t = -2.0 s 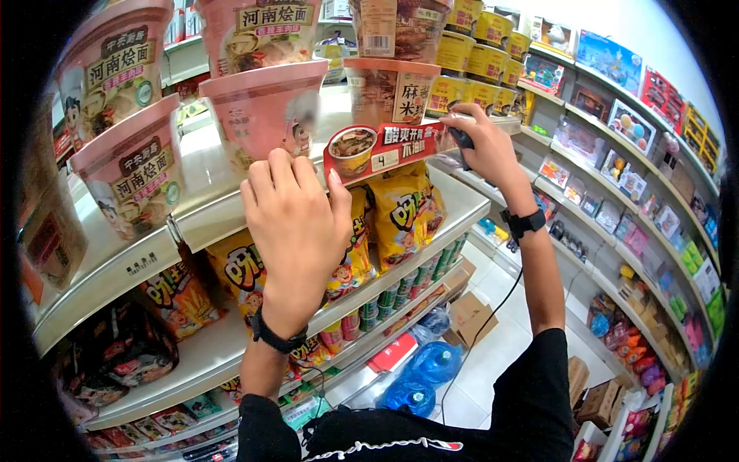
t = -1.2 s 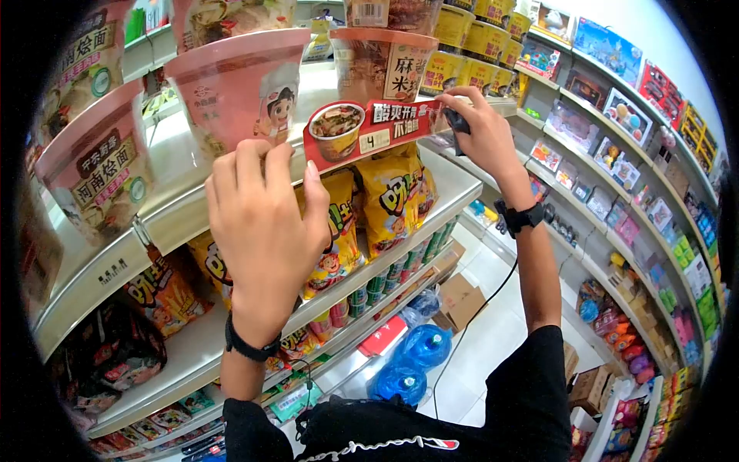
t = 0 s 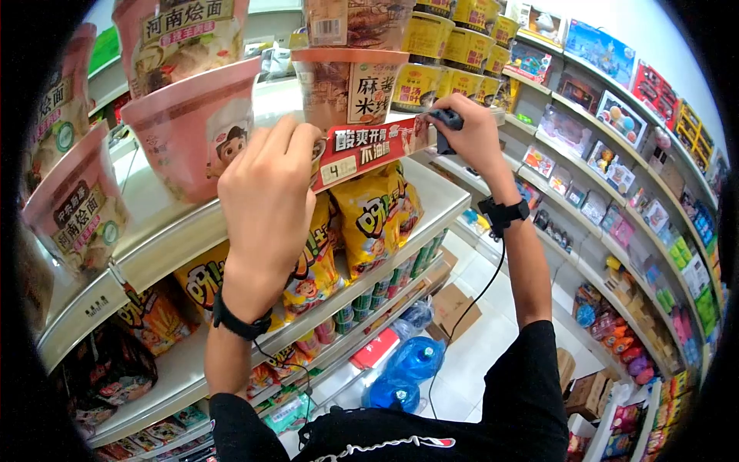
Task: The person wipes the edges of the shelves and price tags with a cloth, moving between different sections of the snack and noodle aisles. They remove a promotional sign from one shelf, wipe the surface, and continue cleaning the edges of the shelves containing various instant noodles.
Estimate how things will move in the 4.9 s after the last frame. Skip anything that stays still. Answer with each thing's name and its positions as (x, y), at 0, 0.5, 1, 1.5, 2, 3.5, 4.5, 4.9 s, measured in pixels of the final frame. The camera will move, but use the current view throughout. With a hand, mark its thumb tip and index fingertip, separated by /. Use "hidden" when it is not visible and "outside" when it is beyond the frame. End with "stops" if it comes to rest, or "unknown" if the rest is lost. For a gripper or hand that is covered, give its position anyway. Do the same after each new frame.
dark gray cloth: (446, 125) (433, 140) (452, 263) (428, 331) (368, 336) (346, 443) outside (141, 428)
red promotional sign: (358, 151) (354, 154) (338, 157) (338, 157) (338, 157) (338, 157) (338, 157) hidden
left hand: (290, 165)/(308, 146) (312, 167)/(319, 149) (401, 291)/(414, 272) (421, 324)/(414, 320) (350, 348)/(347, 342) (335, 454)/(346, 443) outside/(195, 458) (155, 446)/(135, 431)
right hand: (435, 119)/(437, 106) (442, 138)/(435, 121) (444, 251)/(441, 243) (431, 341)/(438, 328) (389, 337)/(391, 332) (346, 453)/(353, 442) (232, 461)/(227, 451) (158, 449)/(140, 429)

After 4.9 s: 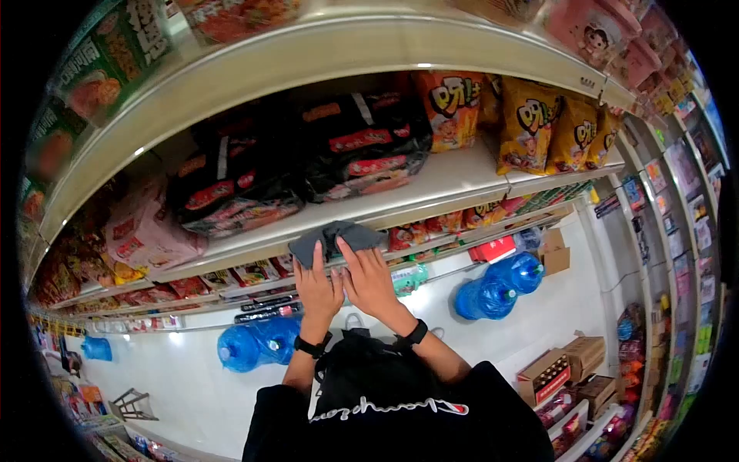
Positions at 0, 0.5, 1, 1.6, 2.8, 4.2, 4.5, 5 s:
dark gray cloth: (335, 240) (354, 239) (484, 203) (466, 214) (252, 264) (282, 281) (290, 282) (305, 278)
left hand: (336, 270)/(319, 245) (351, 265)/(345, 238) (467, 240)/(476, 207) (457, 256)/(458, 219) (255, 299)/(233, 270) (279, 304)/(273, 280) (285, 305)/(281, 279) (302, 303)/(301, 278)
right hand: (344, 274)/(342, 240) (352, 266)/(359, 235) (465, 219)/(490, 197) (446, 230)/(466, 210) (260, 301)/(251, 262) (289, 305)/(296, 280) (296, 304)/(305, 280) (308, 298)/(313, 272)

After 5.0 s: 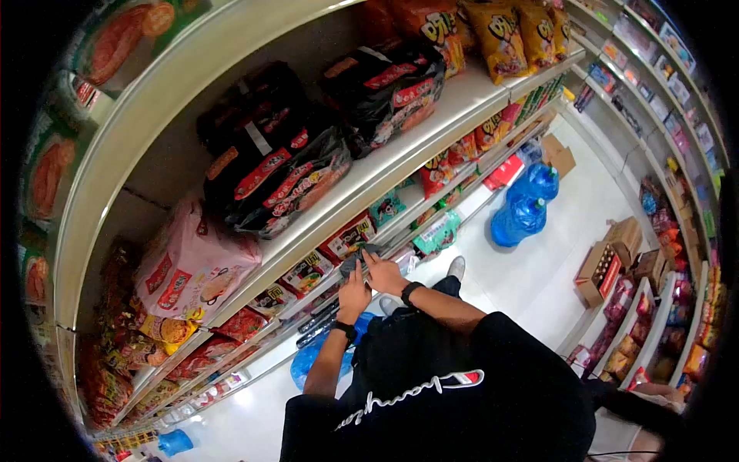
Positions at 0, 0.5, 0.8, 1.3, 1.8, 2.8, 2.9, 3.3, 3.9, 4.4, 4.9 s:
dark gray cloth: (359, 259) (363, 255) (387, 238) (421, 207) (409, 218) (344, 266) (343, 266) (346, 264) (350, 252) (358, 273) (390, 287)
left hand: (367, 286)/(356, 261) (380, 275)/(365, 255) (389, 257)/(380, 240) (423, 225)/(420, 211) (411, 240)/(408, 233) (351, 290)/(349, 280) (351, 291)/(348, 279) (349, 281)/(345, 267) (356, 273)/(348, 252) (370, 291)/(363, 272) (391, 318)/(387, 305)
right hand: (371, 277)/(365, 250) (378, 266)/(371, 250) (396, 254)/(388, 238) (432, 218)/(428, 209) (419, 230)/(421, 221) (362, 280)/(349, 265) (360, 281)/(346, 263) (365, 279)/(349, 260) (367, 269)/(354, 250) (377, 281)/(363, 263) (398, 302)/(391, 296)

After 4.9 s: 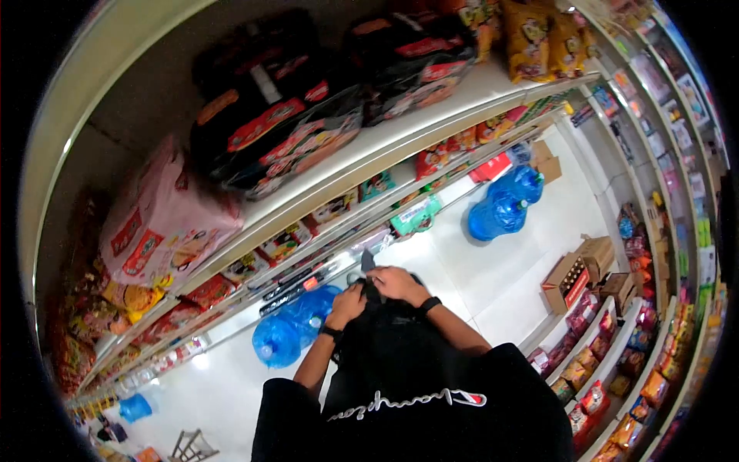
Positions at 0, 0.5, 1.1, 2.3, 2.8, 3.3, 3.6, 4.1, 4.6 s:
dark gray cloth: (367, 266) (415, 279) (445, 320) (328, 400) (308, 385) (186, 358) (148, 355) (122, 352) (125, 349)
left hand: (364, 297)/(361, 284) (403, 299)/(401, 291) (419, 344)/(412, 341) (318, 379)/(316, 379) (297, 389)/(297, 386) (183, 367)/(182, 352) (148, 357)/(148, 349) (128, 373)/(123, 357) (122, 376)/(112, 360)
right hand: (375, 282)/(368, 275) (436, 286)/(429, 279) (461, 320)/(452, 319) (338, 420)/(343, 421) (297, 398)/(305, 398) (181, 374)/(183, 370) (148, 374)/(148, 363) (127, 376)/(121, 359) (135, 368)/(126, 352)

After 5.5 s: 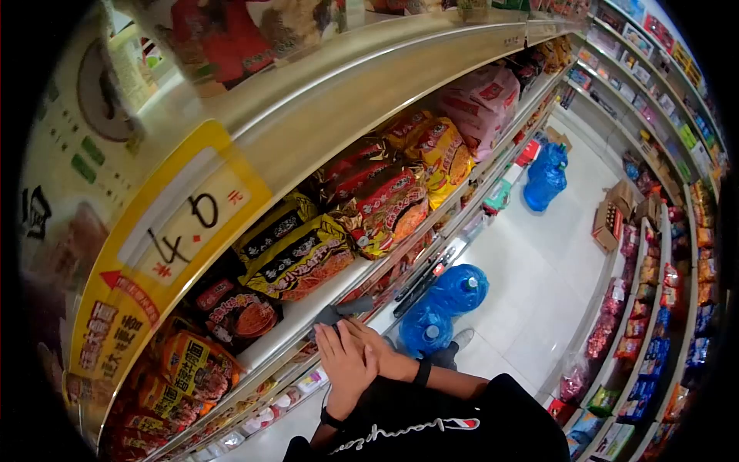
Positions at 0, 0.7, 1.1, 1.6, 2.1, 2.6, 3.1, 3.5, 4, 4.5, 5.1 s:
dark gray cloth: (342, 311) (295, 349) (304, 343) (398, 259) (409, 296) (490, 282) (458, 327) (445, 361) (472, 400) (473, 421) (431, 431)
left hand: (368, 346)/(338, 322) (313, 384)/(287, 366) (318, 376)/(298, 359) (405, 296)/(396, 271) (390, 321)/(371, 296) (450, 310)/(435, 298) (459, 343)/(452, 333) (432, 361)/(431, 353) (471, 403)/(463, 403) (472, 429)/(465, 428) (431, 442)/(424, 438)
right hand: (340, 355)/(322, 332) (304, 394)/(286, 372) (316, 375)/(301, 363) (386, 313)/(380, 283) (412, 310)/(410, 289) (490, 282)/(487, 271) (467, 342)/(461, 330) (464, 371)/(461, 359) (479, 408)/(477, 398) (478, 428)/(476, 418) (434, 452)/(432, 439)

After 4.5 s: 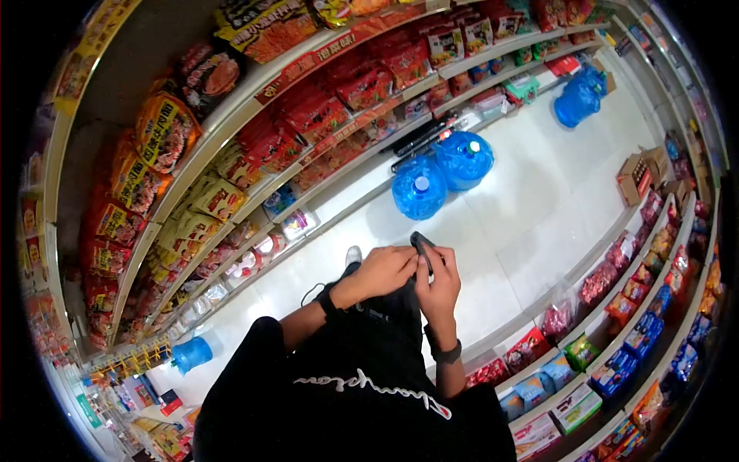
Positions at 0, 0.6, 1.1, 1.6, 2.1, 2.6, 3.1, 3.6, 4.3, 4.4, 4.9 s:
dark gray cloth: (420, 248) (367, 243) (202, 260) (140, 251) (145, 254) (128, 265) (64, 241) (62, 233) (53, 216) (58, 216) (53, 208)
left hand: (418, 260)/(412, 260) (363, 257)/(359, 256) (199, 267)/(201, 259) (141, 271)/(132, 259) (146, 275)/(137, 262) (133, 288)/(117, 274) (83, 282)/(60, 267) (82, 276)/(59, 259) (65, 250)/(50, 239) (72, 248)/(56, 236) (65, 236)/(51, 221)
right hand: (424, 257)/(423, 242) (366, 277)/(366, 255) (205, 285)/(204, 277) (157, 267)/(150, 255) (163, 270)/(165, 266) (152, 280)/(152, 273) (89, 249)/(80, 236) (75, 230)/(81, 219) (84, 220)/(80, 215) (90, 224)/(83, 218) (82, 213)/(78, 201)

